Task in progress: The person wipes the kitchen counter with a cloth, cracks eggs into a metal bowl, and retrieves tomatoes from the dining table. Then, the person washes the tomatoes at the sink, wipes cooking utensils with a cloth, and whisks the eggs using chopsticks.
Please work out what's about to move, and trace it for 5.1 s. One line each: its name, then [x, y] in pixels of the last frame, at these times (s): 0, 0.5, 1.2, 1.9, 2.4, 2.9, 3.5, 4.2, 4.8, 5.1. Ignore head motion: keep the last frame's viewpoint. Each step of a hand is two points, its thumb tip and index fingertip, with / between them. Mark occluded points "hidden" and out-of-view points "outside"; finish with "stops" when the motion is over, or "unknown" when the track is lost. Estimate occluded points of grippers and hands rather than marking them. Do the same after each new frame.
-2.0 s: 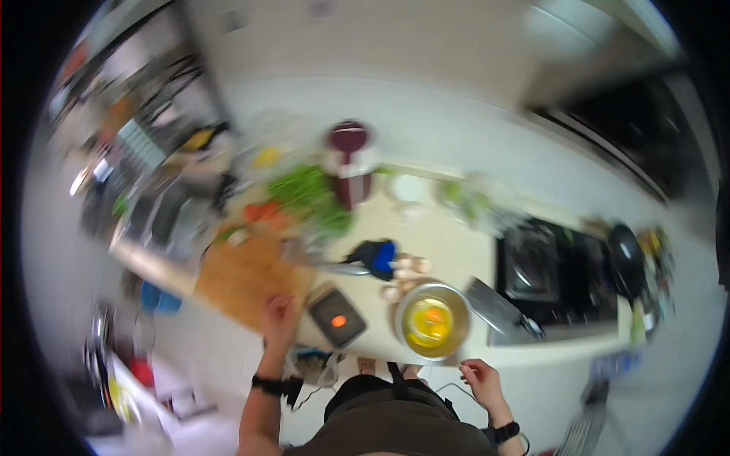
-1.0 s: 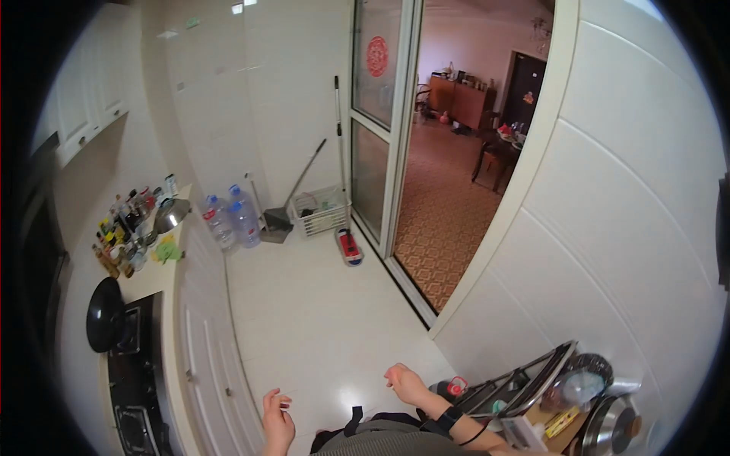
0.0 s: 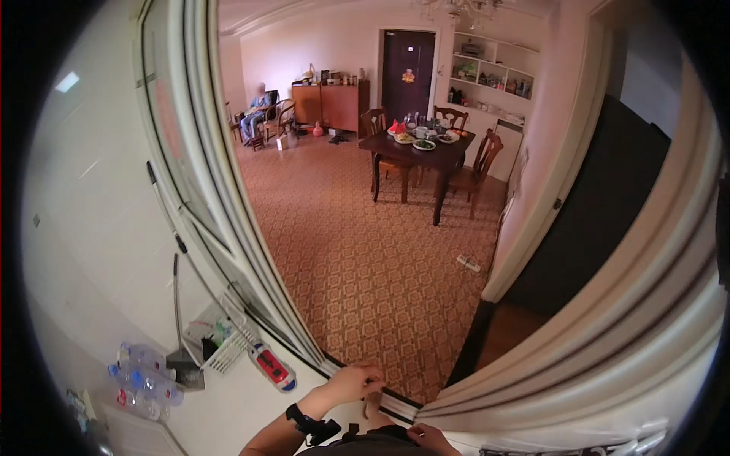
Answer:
red tomato: hidden hidden [464, 132] [464, 132] [464, 132] [463, 132] hidden hidden [360, 287] [344, 369]
left hand: [380, 379]/[378, 373] [371, 261]/[365, 264] [423, 173]/[420, 176] [413, 187]/[412, 192] unknown
right hand: [408, 428]/[412, 425] [436, 288]/[436, 294] [472, 206]/[474, 210] [468, 147]/[468, 149] unknown

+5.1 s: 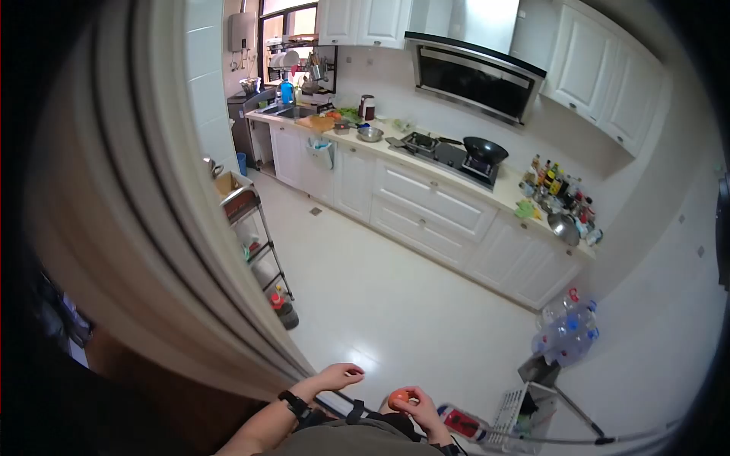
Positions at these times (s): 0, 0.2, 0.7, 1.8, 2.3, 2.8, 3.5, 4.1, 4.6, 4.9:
red tomato: [398, 400] [397, 315] [317, 205] [260, 132] [260, 111] [270, 109] [280, 111] [277, 114] stops
orange-red tomato: hidden hidden hidden [334, 114] [334, 114] [334, 114] hidden hidden hidden [280, 102]
left hand: [361, 373]/[360, 369] [383, 297]/[385, 302] [315, 183]/[319, 188] [259, 118]/[263, 119] [259, 100]/[262, 101] [269, 101]/[271, 104] [281, 105]/[282, 106] stops
right hand: [395, 396]/[400, 387] [393, 309]/[396, 303] [342, 183]/[340, 181] [282, 115]/[281, 117] [281, 102]/[281, 103] [284, 92]/[288, 91] [292, 103]/[294, 104] [326, 110]/[331, 109] [303, 95]/[306, 97] [279, 102]/[282, 102]

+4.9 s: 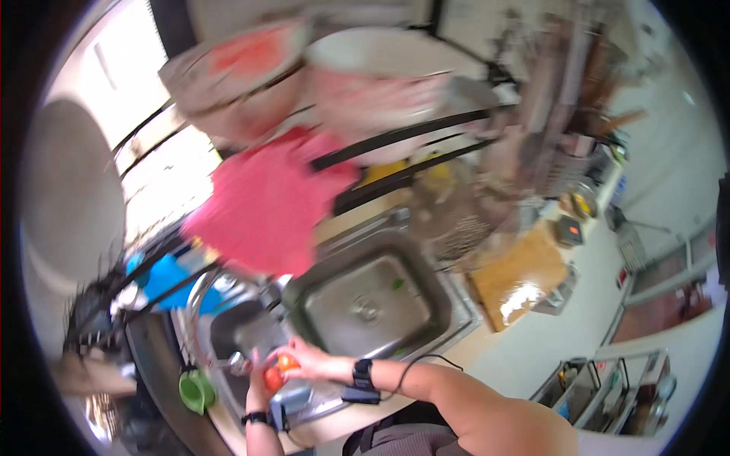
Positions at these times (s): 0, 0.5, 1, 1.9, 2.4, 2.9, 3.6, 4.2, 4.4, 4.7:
red tomato: [273, 377] [263, 383] [263, 375] [270, 376] [270, 376] [281, 379] [294, 382] hidden hidden hidden
orange-red tomato: [287, 364] [271, 356] [258, 349] [259, 355] [258, 352] [278, 347] [306, 379] [265, 373] [262, 373] [271, 377]
left hand: [254, 352]/[277, 352] [244, 357]/[254, 354] [248, 353]/[257, 349] [245, 347]/[266, 348] [251, 349]/[263, 343] [263, 339]/[280, 338] [306, 372]/[301, 362] [262, 354]/[269, 351] [253, 351]/[259, 348] [256, 353]/[261, 354]
right hand: [287, 370]/[279, 350] [243, 344]/[242, 349] [253, 339]/[250, 343] [251, 334]/[251, 345] [250, 335]/[252, 341] [283, 375]/[285, 366] [369, 365]/[368, 360] [489, 287]/[484, 284] [504, 231]/[507, 225] [499, 202]/[505, 192]

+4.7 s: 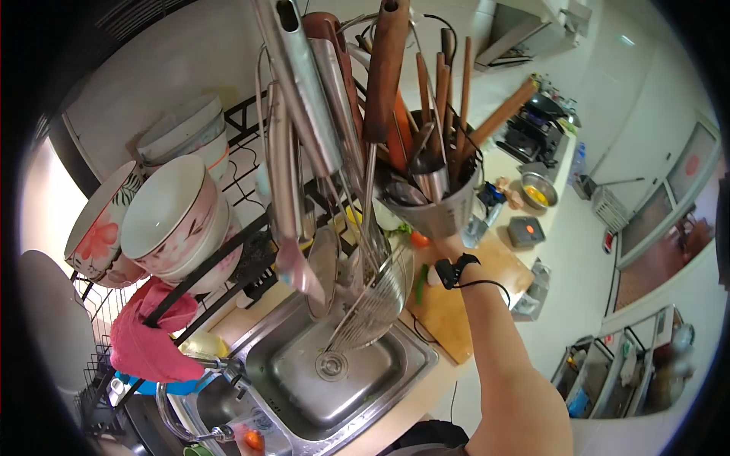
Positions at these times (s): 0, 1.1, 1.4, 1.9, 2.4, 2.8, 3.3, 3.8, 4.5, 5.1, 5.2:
red tomato: hidden hidden [222, 431] [239, 419] [236, 415] [234, 412] hidden hidden hidden [243, 415] [236, 416]
orange-red tomato: [254, 440] [239, 448] [235, 446] [248, 438] [250, 445] [237, 425] [239, 435] [242, 443] [253, 444] hidden hidden
left hand: [236, 422]/[241, 422] [216, 428]/[231, 426] [211, 426]/[226, 423] [228, 416]/[243, 417] [234, 422]/[245, 421] [222, 411]/[237, 408] [226, 414]/[238, 412] [224, 418]/[231, 416] [233, 416]/[250, 418] [248, 412]/[257, 412] [237, 412]/[246, 412]
right hand: [433, 229]/[438, 216] [236, 434]/[235, 427] [230, 430]/[230, 425] [245, 405]/[252, 413] [221, 418]/[226, 416] [225, 427]/[222, 416] [226, 426]/[218, 412] [230, 425]/[227, 414] [228, 416]/[231, 413] [229, 428]/[227, 420] [229, 422]/[229, 420]

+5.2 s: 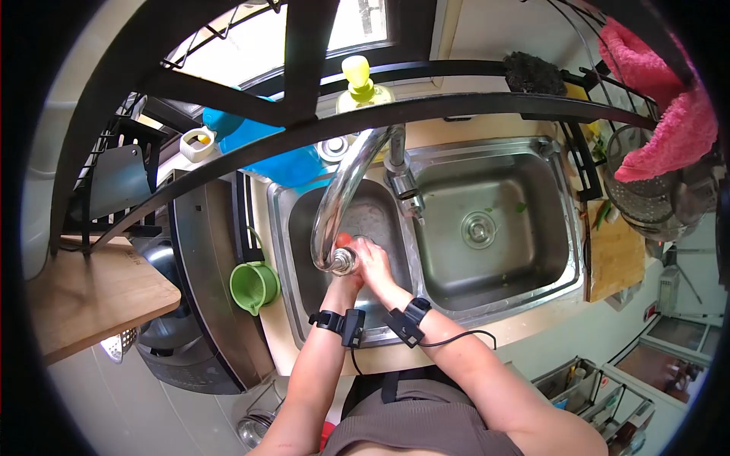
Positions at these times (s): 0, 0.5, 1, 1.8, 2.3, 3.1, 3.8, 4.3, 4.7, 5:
red tomato: [344, 241] [350, 241] [368, 242] [370, 240] [371, 239] [384, 326] [622, 264] [626, 251] stops
orange-red tomato: hidden hidden [363, 270] [352, 276] [368, 260] [396, 299] [630, 242] [631, 230] stops
small red tomato: hidden hidden [383, 260] [368, 247] [415, 241] [507, 292] [638, 256] [637, 242] stops
left hand: [350, 236]/[362, 240] [340, 235]/[353, 240] [355, 231]/[374, 237] [348, 250]/[358, 243] [362, 231]/[376, 240] [436, 314]/[429, 298] [652, 257]/[644, 240] [650, 240]/[645, 222] [649, 239]/[650, 221] [655, 261]/[649, 249]
right hand: [351, 248]/[350, 244] [354, 253]/[358, 243] [393, 243]/[390, 234] [369, 226]/[363, 229] [404, 221]/[400, 225] [523, 319]/[524, 295] [650, 265]/[656, 256] [651, 251]/[656, 237] [664, 271]/[665, 256] [661, 301]/[659, 292]

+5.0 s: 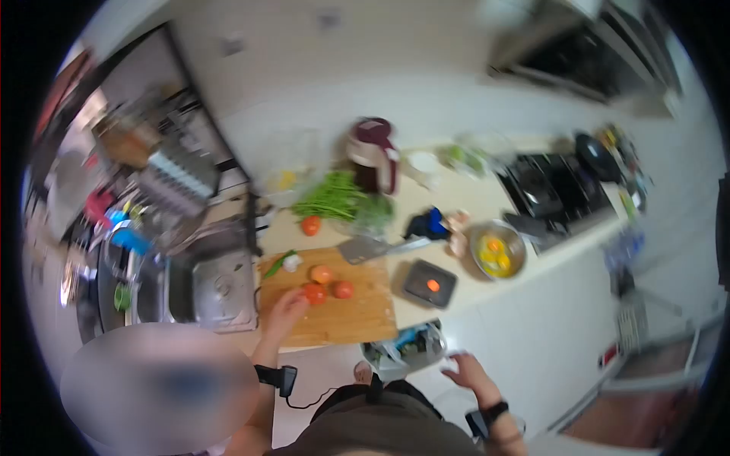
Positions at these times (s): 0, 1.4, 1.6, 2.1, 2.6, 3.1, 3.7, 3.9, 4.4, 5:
metal bowl with eggs: [496, 251] [496, 251] [496, 251] [496, 251] [496, 251] [496, 251] [547, 249] [586, 247] [636, 257] [654, 254]
pair of black chopsticks: hidden hidden hidden [130, 98] [425, 340] [609, 344] [627, 271] [633, 256] [659, 273] [671, 261]
left hand: [305, 300]/[301, 288] [155, 109]/[153, 101] [152, 110]/[152, 101] [125, 53]/[122, 52] [347, 259]/[327, 256] [518, 283]/[504, 282] [545, 250]/[539, 243] [583, 239]/[580, 234] [637, 245]/[636, 240] [655, 241]/[654, 238]
right hand: [439, 367]/[444, 354] [450, 369]/[452, 357] [451, 368]/[454, 357] [438, 367]/[442, 355] [442, 377]/[464, 328] [611, 342]/[607, 341] [637, 268]/[626, 267] [638, 251]/[631, 252] [662, 269]/[658, 270] [674, 261]/[670, 262]

